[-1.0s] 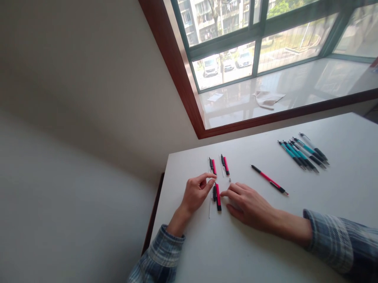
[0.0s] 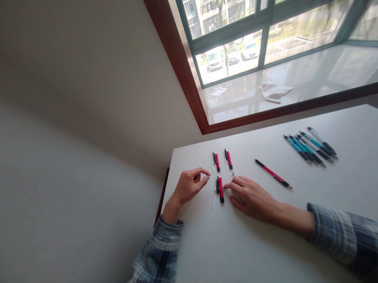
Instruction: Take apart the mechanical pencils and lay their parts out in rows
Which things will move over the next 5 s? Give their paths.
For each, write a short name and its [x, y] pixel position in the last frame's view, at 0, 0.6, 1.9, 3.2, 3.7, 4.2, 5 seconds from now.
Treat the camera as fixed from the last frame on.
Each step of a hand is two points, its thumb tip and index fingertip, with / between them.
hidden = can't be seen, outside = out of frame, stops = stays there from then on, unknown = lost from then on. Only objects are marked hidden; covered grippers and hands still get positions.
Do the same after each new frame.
red and black pencil (barrel): [273, 174] [273, 174] [263, 166] [248, 188] [249, 197] [251, 200] [249, 186]
left hand: [208, 178]/[209, 179] [212, 195]/[209, 196] [238, 167]/[239, 156] [240, 177]/[245, 178] [239, 176]/[243, 179] [241, 182]/[247, 189] [248, 180]/[246, 176]
right hand: [233, 197]/[226, 193] [233, 197]/[226, 193] [263, 163]/[255, 166] [248, 186]/[245, 195] [252, 195]/[243, 205] [253, 207]/[252, 218] [248, 198]/[253, 192]

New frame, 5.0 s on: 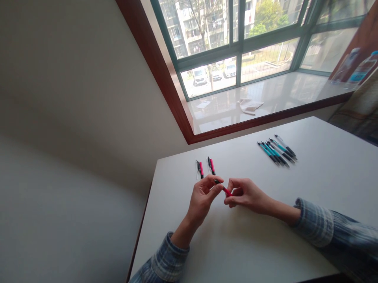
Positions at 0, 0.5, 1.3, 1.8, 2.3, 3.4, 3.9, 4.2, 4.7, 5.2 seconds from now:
red and black pencil (barrel): [227, 192] [230, 190] [227, 190] [226, 195] [227, 191] [235, 177] [236, 178] [236, 178] [235, 178] [234, 181]
black pencil grip with metal tip: hidden hidden hidden hidden [213, 189] [222, 196] [219, 200] [217, 197] [217, 193] [216, 194]
left hand: [223, 185]/[222, 182] [224, 186]/[219, 185] [223, 187]/[217, 175] [222, 192]/[218, 191] [217, 185]/[212, 190] [225, 198]/[226, 195] [216, 199]/[223, 195] [212, 204]/[220, 202] [216, 200]/[221, 199] [217, 199]/[221, 197]
right hand: [225, 203]/[231, 197] [225, 193]/[228, 194] [225, 190]/[227, 199] [225, 195]/[225, 203] [222, 196]/[225, 195] [230, 180]/[233, 183] [230, 180]/[233, 183] [230, 180]/[233, 183] [230, 178]/[229, 179] [229, 179]/[227, 178]

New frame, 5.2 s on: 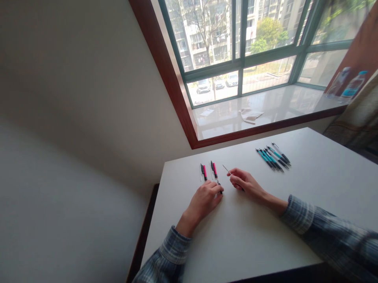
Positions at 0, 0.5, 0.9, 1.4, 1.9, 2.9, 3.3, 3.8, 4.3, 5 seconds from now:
red and black pencil (barrel): [234, 179] [234, 178] [235, 178] [238, 182] [233, 191] [240, 183] [240, 184] [237, 188] [235, 195] [234, 201]
thin white refill tube: [226, 169] [225, 169] [226, 168] [227, 169] [223, 182] [214, 176] [217, 178] [216, 180] [221, 189] [219, 192]
left hand: [220, 196]/[224, 194] [220, 194]/[223, 191] [221, 195]/[224, 191] [223, 191]/[224, 187] [223, 183]/[223, 179] [203, 169]/[203, 169] [207, 170]/[207, 170] [195, 164]/[195, 165] [200, 165]/[200, 166] [201, 167]/[202, 167]
right hand: [231, 177]/[229, 177] [231, 176]/[228, 176] [231, 174]/[228, 175] [234, 173]/[229, 177] [228, 184]/[226, 192] [229, 185]/[229, 182] [229, 186]/[229, 187] [232, 189]/[230, 188] [233, 197]/[228, 195] [231, 203]/[226, 207]

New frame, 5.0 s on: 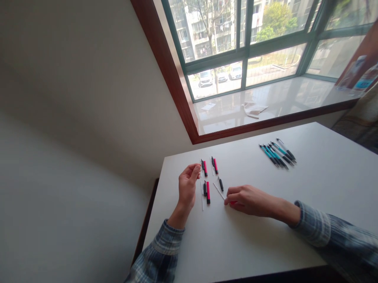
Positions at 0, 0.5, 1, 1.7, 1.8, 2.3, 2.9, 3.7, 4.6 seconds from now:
red and black pencil (barrel): [234, 203] [230, 204] [226, 203] [245, 183] [244, 184] [240, 188] [238, 189] [232, 191] [231, 191]
black pencil grip with metal tip: [221, 184] [228, 182] [241, 188] [241, 188] [243, 195] [236, 195] [234, 191] [227, 186] [226, 186]
thin white refill tube: [219, 193] [221, 188] [216, 185] [216, 199] stops
left hand: [200, 166]/[201, 167] [206, 167]/[206, 167] [209, 167]/[208, 168] [211, 180]/[211, 177] [213, 181]/[214, 180] [215, 184]/[219, 181] [218, 185]/[221, 184] stops
right hand: [231, 205]/[226, 209] [225, 205]/[224, 209] [221, 203]/[219, 205] [241, 187]/[238, 189] [239, 187]/[236, 189] [240, 191]/[231, 192] [236, 193]/[231, 193] [230, 193]/[223, 193] [229, 193]/[222, 193]

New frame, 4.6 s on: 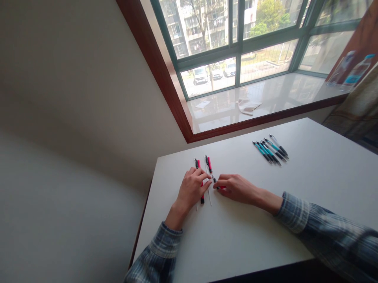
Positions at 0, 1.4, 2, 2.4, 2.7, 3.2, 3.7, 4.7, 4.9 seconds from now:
red and black pencil (barrel): [223, 187] [221, 185] [223, 185] [223, 185] [222, 182] [219, 177] [217, 172] [224, 176] [224, 180]
left hand: [211, 181]/[211, 180] [210, 184]/[210, 182] [214, 189]/[214, 187] [211, 187]/[212, 186] [212, 183]/[212, 180] [215, 180]/[215, 178] [211, 178]/[210, 176] [212, 187]/[214, 189] [212, 190]/[214, 192]
right hand: [220, 189]/[214, 189] [219, 188]/[215, 188] [220, 188]/[217, 187] [220, 188]/[215, 187] [220, 185]/[213, 180] [223, 179]/[210, 173] [223, 173]/[223, 168] [228, 180]/[224, 183] [230, 186]/[225, 189]

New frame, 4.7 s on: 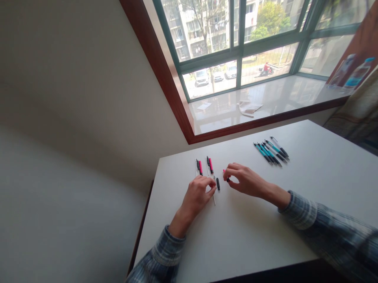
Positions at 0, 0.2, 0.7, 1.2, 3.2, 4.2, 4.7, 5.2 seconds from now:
red and black pencil (barrel): [226, 176] [227, 180] [223, 183] [222, 186] [219, 190] stops
teal and black pencil: [263, 155] [263, 155] [263, 155] [263, 155] [263, 155] [263, 155] [259, 151] [238, 156]
left hand: [214, 187]/[216, 189] [215, 190]/[216, 191] [216, 191]/[216, 189] [212, 184]/[210, 186] [277, 241]/[284, 225] [203, 168]/[206, 169] [205, 171]/[208, 171] [209, 171]/[208, 165]
right hand: [231, 180]/[226, 182] [232, 186]/[227, 189] [231, 191]/[225, 192] [228, 196]/[223, 197] [234, 174]/[229, 176] [271, 143]/[274, 145] [258, 152]/[264, 152] [238, 159]/[239, 156]

